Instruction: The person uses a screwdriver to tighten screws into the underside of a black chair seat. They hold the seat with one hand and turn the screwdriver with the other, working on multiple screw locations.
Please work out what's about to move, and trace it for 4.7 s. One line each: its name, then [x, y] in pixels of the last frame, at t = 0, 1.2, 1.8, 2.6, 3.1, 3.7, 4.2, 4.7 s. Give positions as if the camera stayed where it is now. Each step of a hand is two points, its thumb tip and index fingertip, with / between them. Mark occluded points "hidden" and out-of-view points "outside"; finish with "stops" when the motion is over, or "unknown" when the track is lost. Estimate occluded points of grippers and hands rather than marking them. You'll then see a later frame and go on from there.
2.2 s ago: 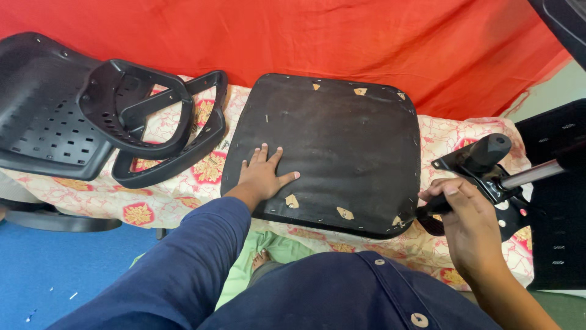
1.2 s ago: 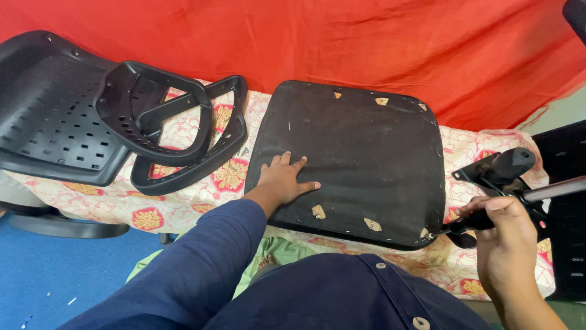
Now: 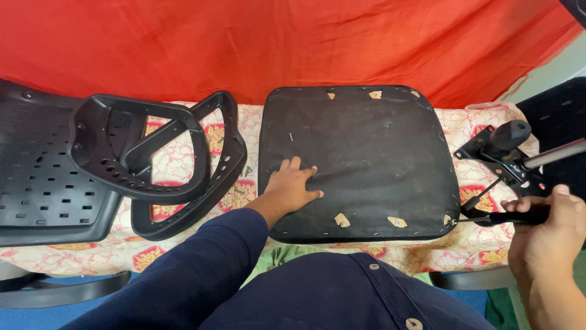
black-handled screwdriver: [506, 217] [497, 207] [495, 201] [496, 206] [501, 208] [501, 211] [500, 208] [501, 204]
left hand: [320, 197]/[314, 170] [324, 197]/[312, 169] [330, 194]/[309, 169] [332, 196]/[303, 168] [337, 202]/[301, 165] [340, 208]/[301, 165] stops
right hand: [561, 199]/[548, 204] [537, 186]/[516, 191] [530, 185]/[500, 182] [519, 182]/[501, 186] [524, 181]/[507, 186] [509, 185]/[505, 191] [512, 184]/[514, 192] [534, 179]/[508, 185]

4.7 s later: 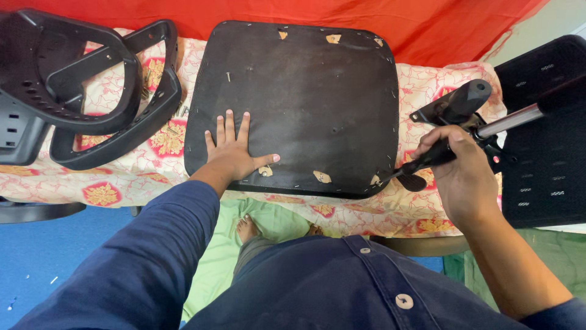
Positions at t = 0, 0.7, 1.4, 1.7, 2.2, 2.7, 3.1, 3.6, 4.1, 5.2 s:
right hand: [459, 135]/[434, 141] [448, 131]/[415, 140] [444, 125]/[408, 135] [427, 133]/[431, 139] [460, 125]/[428, 130] [441, 130]/[431, 139] [450, 131]/[426, 139] [451, 130]/[417, 129] [437, 128]/[432, 136] [454, 132]/[425, 135]

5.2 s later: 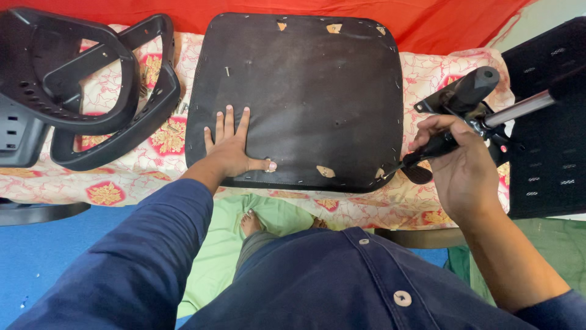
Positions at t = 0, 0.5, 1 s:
right hand: [462, 127]/[430, 130] [440, 125]/[437, 134] [432, 136]/[438, 139]

